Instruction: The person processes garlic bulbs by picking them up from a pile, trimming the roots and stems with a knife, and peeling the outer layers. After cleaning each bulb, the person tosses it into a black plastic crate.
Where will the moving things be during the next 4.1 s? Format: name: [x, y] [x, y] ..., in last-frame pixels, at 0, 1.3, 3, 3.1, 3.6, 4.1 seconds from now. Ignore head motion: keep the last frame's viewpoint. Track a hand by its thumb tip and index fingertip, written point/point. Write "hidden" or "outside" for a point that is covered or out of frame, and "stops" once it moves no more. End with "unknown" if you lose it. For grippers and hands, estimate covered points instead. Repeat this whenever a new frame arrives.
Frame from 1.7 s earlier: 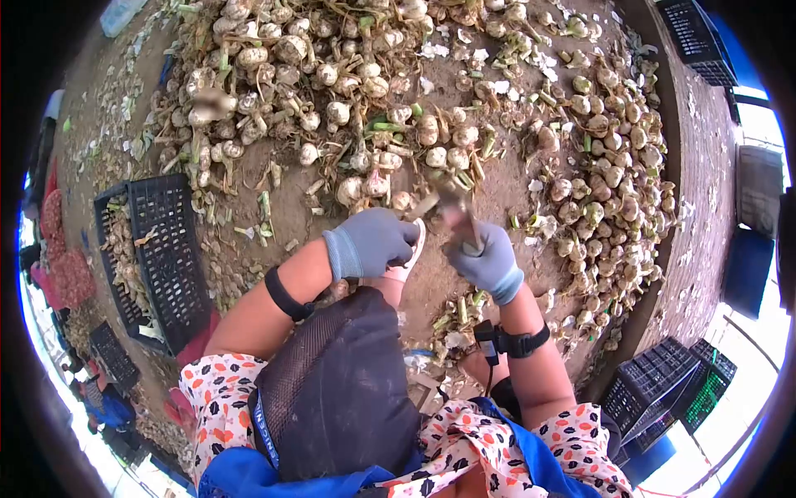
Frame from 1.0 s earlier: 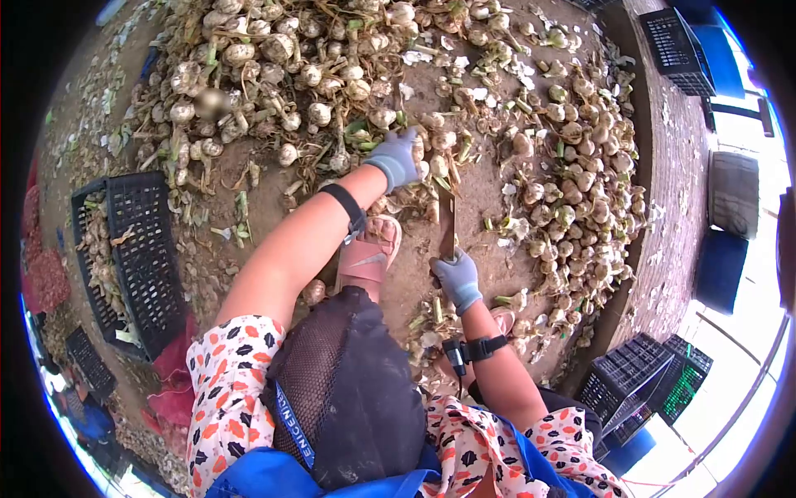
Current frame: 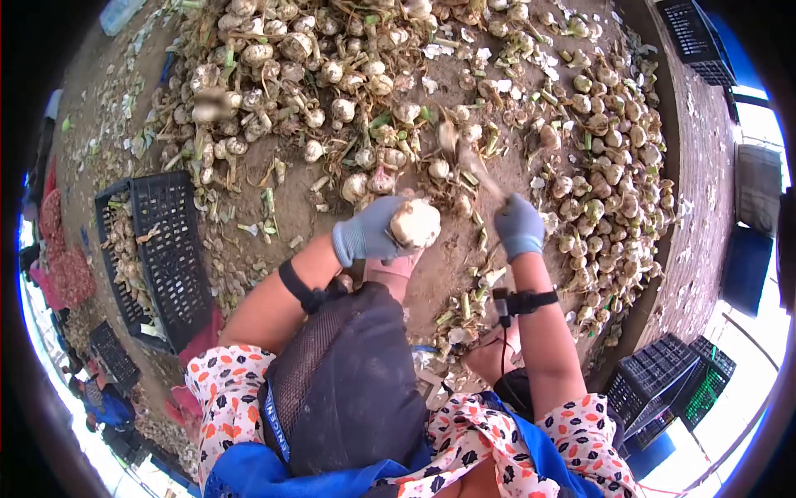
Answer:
broad-bladed knife: [479, 172] [451, 228] [478, 183] [483, 197] [487, 202] [452, 233]
garlic bulb: hidden [306, 55] [413, 215] [413, 224] [346, 196] hidden
left hand: [420, 251]/[433, 230] [295, 78]/[311, 51] [413, 247]/[430, 206] [413, 243]/[428, 216] [372, 214]/[387, 197] [322, 110]/[350, 90]
right hand: [495, 211]/[499, 213] [446, 260]/[455, 258] [493, 213]/[499, 212] [483, 220]/[489, 220] [471, 233]/[473, 232] [448, 261]/[458, 262]

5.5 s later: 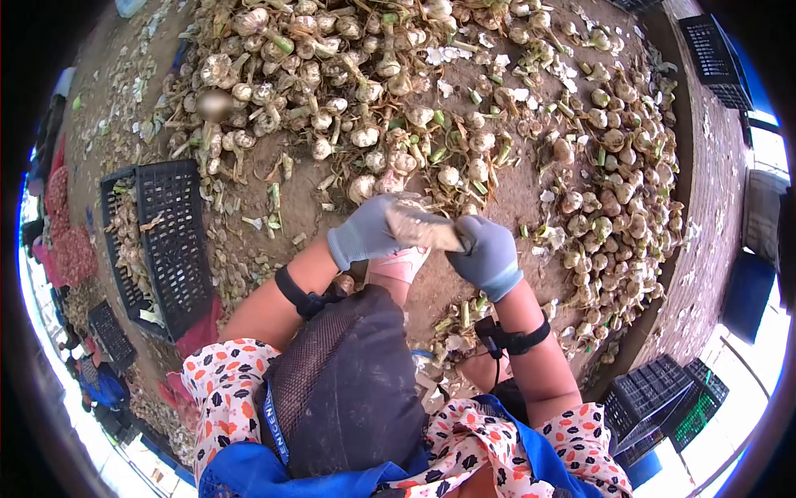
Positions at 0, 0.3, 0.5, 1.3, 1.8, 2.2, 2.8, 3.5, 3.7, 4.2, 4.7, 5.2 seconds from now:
broad-bladed knife: [427, 230] [396, 261] [477, 197] [433, 206] [480, 229] [462, 232] [411, 247] [477, 213] [483, 209] [479, 223] [443, 248] [460, 220]
garlic bulb: [408, 209] [412, 223] [404, 229] [405, 256] hidden hidden hidden hidden hidden hidden hidden hidden
garlic bulb: [362, 189] [362, 189] [362, 189] [362, 189] [362, 189] [367, 210] [393, 209] [409, 236] [411, 236] [403, 195] hidden hidden
garlic bulb: hidden hidden hidden hidden hidden hidden hidden hidden hidden hidden [298, 69] [367, 159]
left hand: [419, 239]/[429, 209] [419, 242]/[425, 230] [420, 257]/[422, 228] [401, 291]/[406, 275] [370, 183]/[335, 164] [356, 232]/[347, 189] [399, 203]/[417, 210] [403, 266]/[426, 222] [399, 263]/[420, 250] [406, 238]/[427, 178] [310, 90]/[305, 67] [392, 183]/[381, 148]
right hand: [452, 242]/[459, 231] [440, 249]/[444, 240] [476, 224]/[484, 226] [440, 247]/[445, 243] [463, 265]/[468, 264] [448, 262]/[454, 263] [443, 255]/[450, 242] [485, 239]/[491, 239] [470, 250]/[474, 250] [465, 257]/[468, 256] [435, 279]/[443, 276] [454, 252]/[461, 252]

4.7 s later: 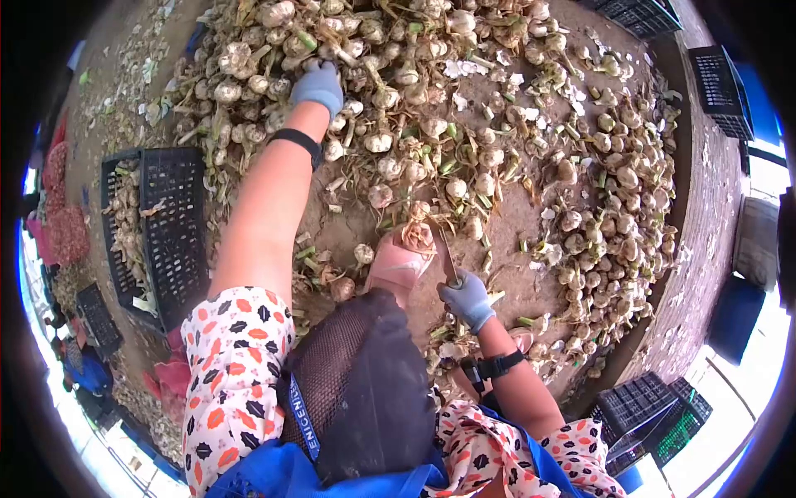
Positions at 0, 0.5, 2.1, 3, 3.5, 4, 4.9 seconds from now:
broad-bladed knife: [446, 258] [466, 232] [475, 238] [417, 223] [429, 207] [451, 232] [454, 253]
garlic bulb: [318, 67] [387, 167] [427, 210] hidden hidden hidden hidden
garlic bulb: hidden hidden hidden [368, 186] [405, 233] [421, 245] hidden
left hand: [328, 89]/[325, 66] [410, 192]/[399, 157] [410, 222]/[430, 188] [375, 194]/[377, 175] [417, 252]/[429, 232] [401, 270]/[417, 268] [304, 104]/[299, 107]
right hand: [437, 287]/[444, 284] [459, 263]/[465, 263] [461, 266]/[464, 264] [437, 252]/[445, 245] [459, 231]/[469, 227] [447, 258]/[451, 251] [440, 289]/[447, 289]

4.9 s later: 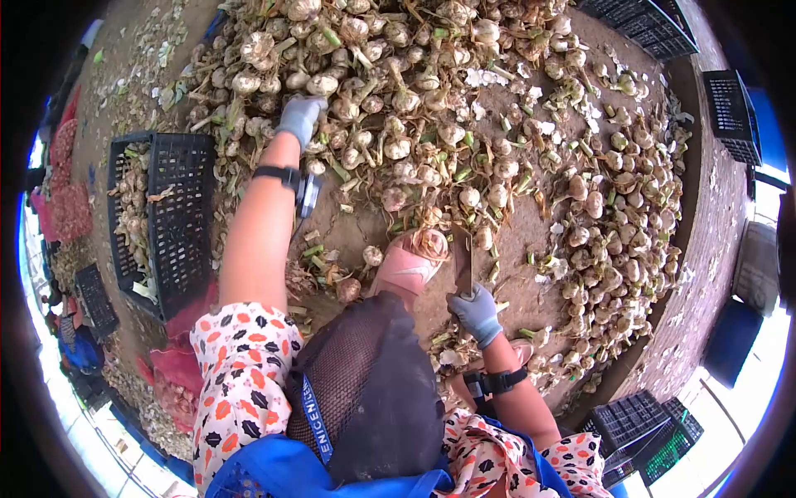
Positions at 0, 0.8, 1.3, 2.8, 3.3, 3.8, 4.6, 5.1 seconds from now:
broad-bladed knife: [464, 261] [430, 246] [497, 228] [459, 256] [428, 251] [498, 202] [485, 245] [454, 264]
garlic bulb: [308, 106] [430, 207] [429, 235] hidden hidden hidden hidden hidden
garlic bulb: [326, 141] [326, 141] [326, 141] [346, 146] [423, 214] [432, 264] [402, 187] hidden
left hand: [323, 101]/[318, 103] [433, 229]/[444, 211] [433, 270]/[450, 240] [349, 163]/[329, 131] [419, 211]/[438, 211] [426, 290]/[449, 258] [405, 208]/[415, 161] [265, 97]/[229, 92]
right hand: [448, 297]/[454, 297] [465, 254]/[473, 246] [499, 247]/[505, 249] [448, 280]/[457, 285] [463, 263]/[469, 252] [505, 239]/[510, 235] [471, 270]/[475, 270] [453, 295]/[463, 296]

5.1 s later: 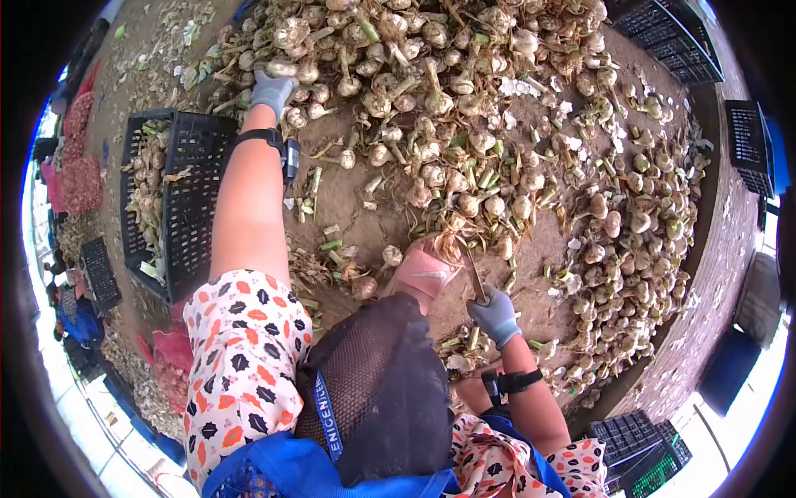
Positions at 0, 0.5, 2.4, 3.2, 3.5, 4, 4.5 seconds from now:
broad-bladed knife: [473, 271] [472, 238] [513, 247] [517, 258] [470, 268] [479, 267] [485, 270]
garlic bulb: [280, 70] [427, 192] [472, 252] [412, 216] hidden hidden hidden
garlic bulb: hidden hidden hidden hidden [260, 115] [262, 97] [364, 129]
left hand: [295, 84]/[257, 76] [428, 192]/[441, 180] [466, 264]/[476, 227] [421, 245]/[435, 228] [400, 151]/[407, 112] [274, 137]/[267, 106] [370, 140]/[358, 115]
right hand: [470, 302]/[478, 304] [474, 261]/[484, 257] [514, 270]/[522, 272] [497, 282]/[500, 285] [464, 297]/[472, 298] [471, 295]/[479, 298] [473, 295]/[477, 298]

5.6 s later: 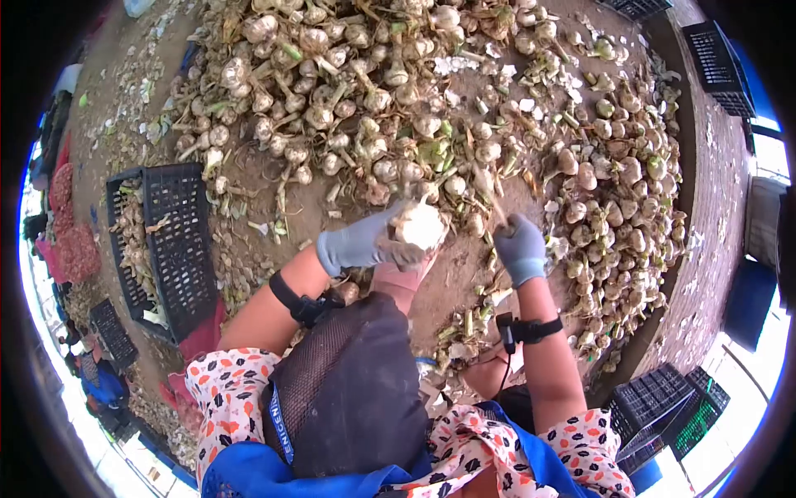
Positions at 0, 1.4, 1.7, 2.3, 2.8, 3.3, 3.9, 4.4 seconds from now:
broad-bladed knife: [498, 203] [457, 253] [458, 249] [420, 240] [492, 185] [445, 238] [456, 249] [446, 218]
garlic bulb: hidden hidden [309, 146] [394, 204] [398, 230] [408, 241] hidden hidden
left hand: [417, 241]/[434, 223] [298, 126]/[304, 102] [314, 163]/[299, 135] [392, 200]/[406, 198] [410, 267]/[416, 221] [392, 273]/[413, 272] [394, 115]/[416, 89] [397, 165]/[399, 146]
right hand: [503, 228]/[508, 226] [452, 280]/[461, 280] [452, 277]/[460, 277] [450, 249]/[460, 242] [503, 215]/[508, 215] [441, 256]/[451, 252] [446, 276]/[452, 274] [457, 249]/[465, 244]

